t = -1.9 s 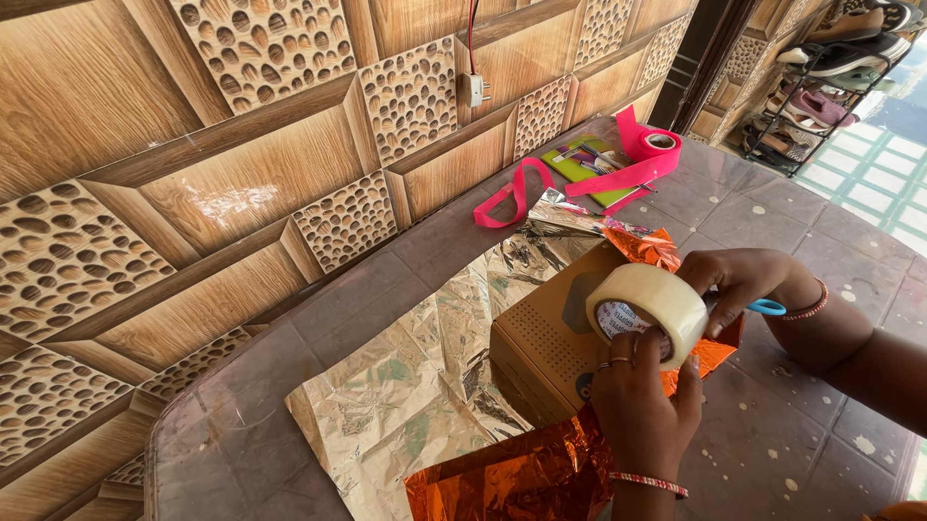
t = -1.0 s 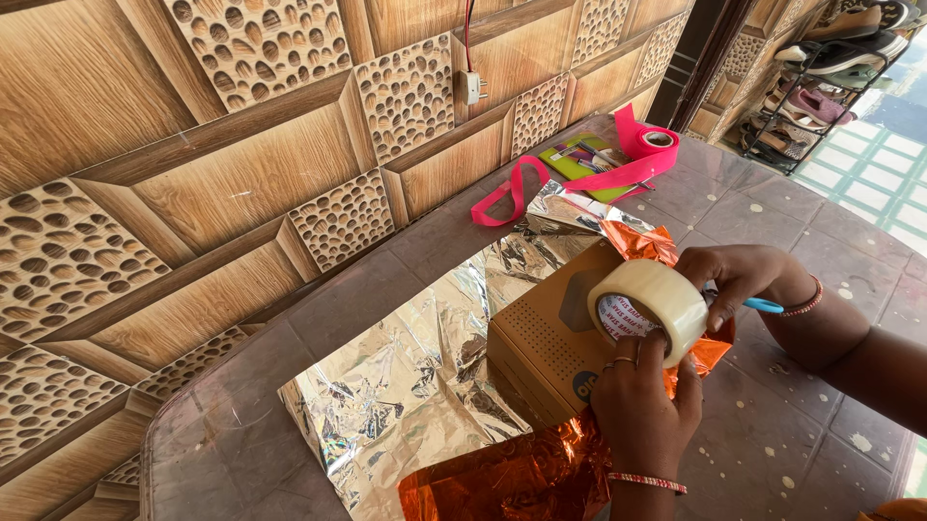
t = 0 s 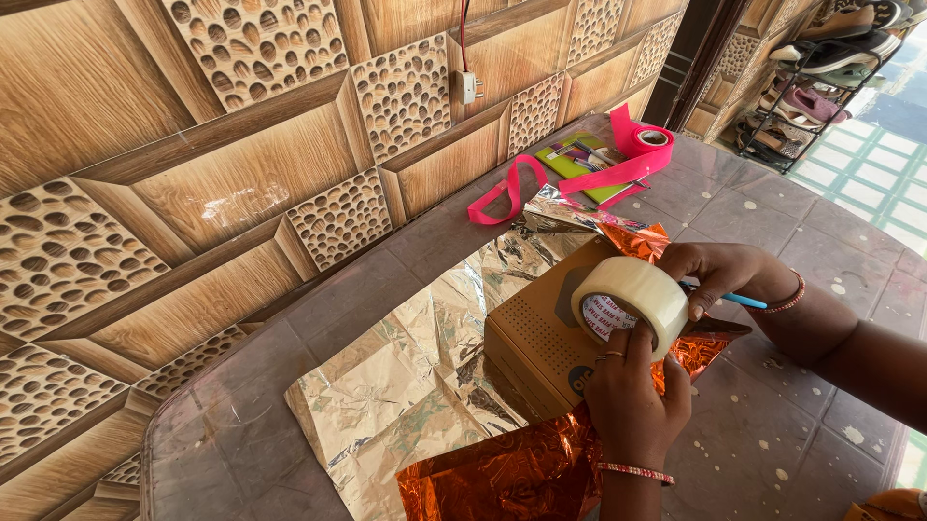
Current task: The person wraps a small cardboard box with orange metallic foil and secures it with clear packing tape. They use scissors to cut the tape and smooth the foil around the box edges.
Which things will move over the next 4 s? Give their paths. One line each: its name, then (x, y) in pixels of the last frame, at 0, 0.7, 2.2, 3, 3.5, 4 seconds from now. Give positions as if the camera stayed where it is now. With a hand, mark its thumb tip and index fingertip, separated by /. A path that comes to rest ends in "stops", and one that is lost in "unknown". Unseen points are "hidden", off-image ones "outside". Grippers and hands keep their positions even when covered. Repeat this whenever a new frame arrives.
blue-handled scissors: (729, 297) (734, 301) (731, 299) (728, 299) (745, 301) (682, 294)
left hand: (672, 358)/(648, 321) (684, 350)/(664, 337) (684, 348)/(654, 332) (666, 348)/(648, 321) (672, 338)/(645, 332) (672, 338)/(638, 328)
right hand: (700, 321)/(689, 311) (710, 337)/(683, 324) (709, 322)/(688, 317) (704, 319)/(691, 314) (716, 299)/(704, 298) (688, 344)/(689, 326)

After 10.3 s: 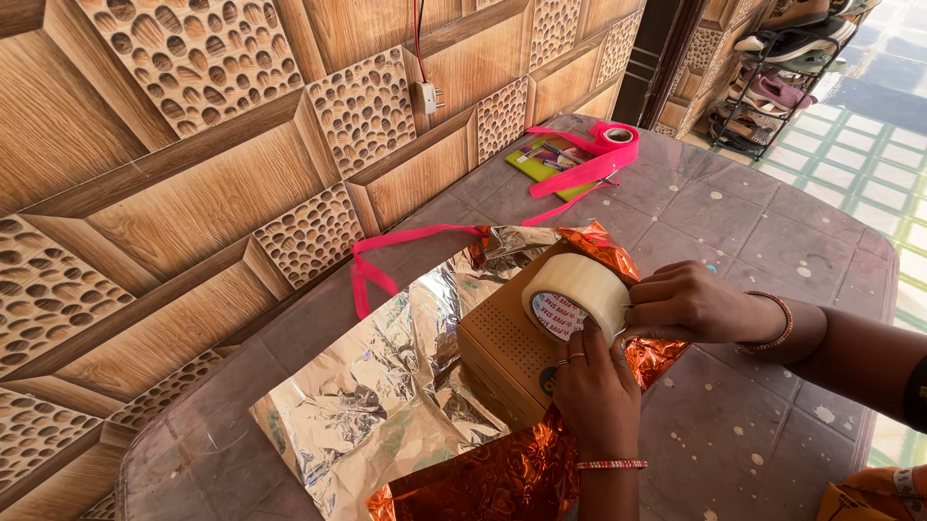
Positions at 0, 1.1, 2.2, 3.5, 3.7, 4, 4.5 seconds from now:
left hand: (618, 339)/(591, 318) (618, 331)/(595, 318) (641, 341)/(616, 304) (628, 335)/(605, 301) (621, 334)/(595, 300) (618, 340)/(600, 322) (599, 345)/(587, 341)
right hand: (634, 340)/(643, 324) (587, 220)/(588, 216) (651, 333)/(624, 328) (633, 326)/(613, 311) (645, 324)/(590, 251) (631, 342)/(585, 249) (615, 353)/(594, 266)

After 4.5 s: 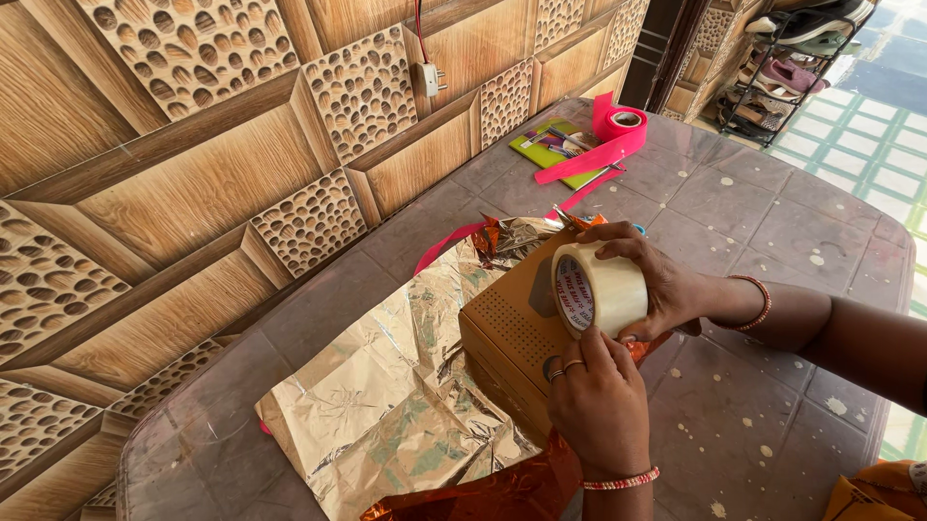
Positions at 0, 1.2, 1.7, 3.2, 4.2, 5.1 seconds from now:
clear packing tape roll: (598, 289) (600, 293) (604, 298) (609, 307) (612, 315) (590, 267)
left hand: (603, 335)/(591, 331) (639, 338)/(614, 306) (644, 344)/(635, 331) (674, 341)/(659, 328) (671, 351)/(657, 334) (619, 334)/(616, 341)
right hand: (620, 344)/(599, 254) (636, 344)/(600, 265) (643, 346)/(612, 281) (666, 361)/(630, 311) (670, 354)/(625, 297) (642, 299)/(597, 210)

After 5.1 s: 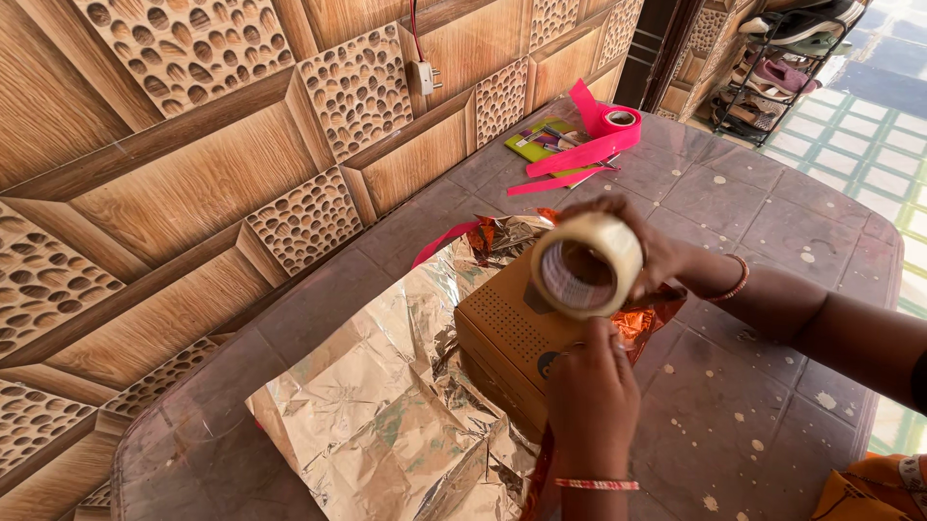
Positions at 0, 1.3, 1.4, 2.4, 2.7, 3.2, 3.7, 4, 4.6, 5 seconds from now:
clear packing tape roll: (587, 265) (600, 191) stops
orange and silver foil sheet: (429, 379) (438, 381) (440, 381) (446, 381) stops
short strip of clear tape: hidden hidden hidden hidden hidden (571, 296) (569, 292) (571, 292) (568, 277) (565, 284)
left hand: (615, 332)/(612, 339) (564, 329)/(556, 318) (558, 326)/(554, 315) (539, 322)/(533, 316) (529, 310)/(523, 307) (561, 295)/(557, 293) stops
right hand: (638, 297)/(593, 209) (659, 324)/(645, 306) (657, 318)/(624, 283) (679, 328)/(649, 332) (621, 306)/(606, 316) (606, 293)/(584, 290) (581, 312)/(564, 302) (583, 289)/(570, 290) (580, 261)/(570, 272) (592, 303)/(561, 273)

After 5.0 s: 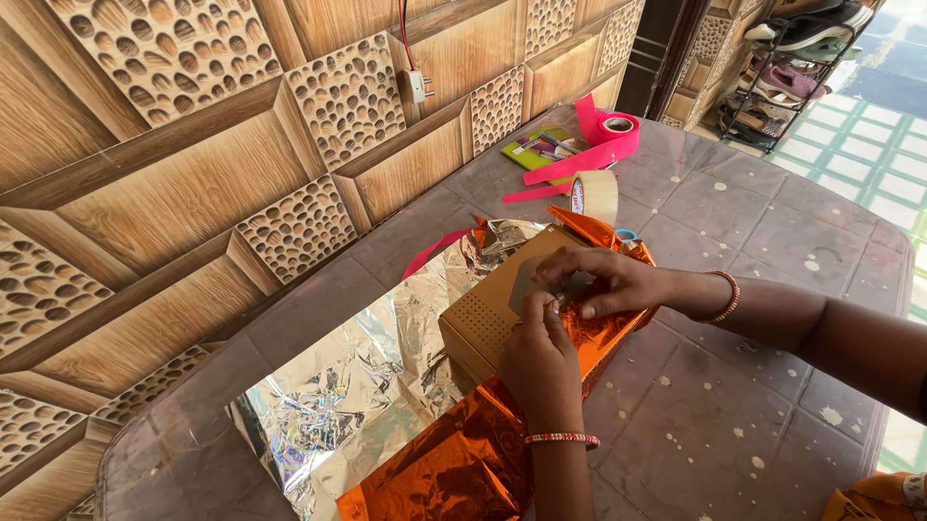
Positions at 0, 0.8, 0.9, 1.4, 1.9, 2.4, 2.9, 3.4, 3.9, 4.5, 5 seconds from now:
left hand: (550, 303)/(550, 300) (548, 303)/(548, 304) (548, 302)/(549, 304) (552, 332)/(551, 331) (545, 330)/(544, 329) (560, 321)/(546, 335) (550, 318)/(529, 322) (541, 317)/(525, 322) (548, 316)/(522, 320) (532, 329)/(533, 328) (533, 335)/(534, 332)
right hand: (582, 310)/(551, 280) (579, 306)/(577, 298) (579, 305)/(578, 298) (584, 304)/(580, 302) (586, 308)/(577, 303) (589, 305)/(579, 303) (588, 291)/(573, 291) (599, 305)/(578, 304) (600, 309)/(572, 299) (584, 303)/(574, 299) (578, 302)/(575, 295)

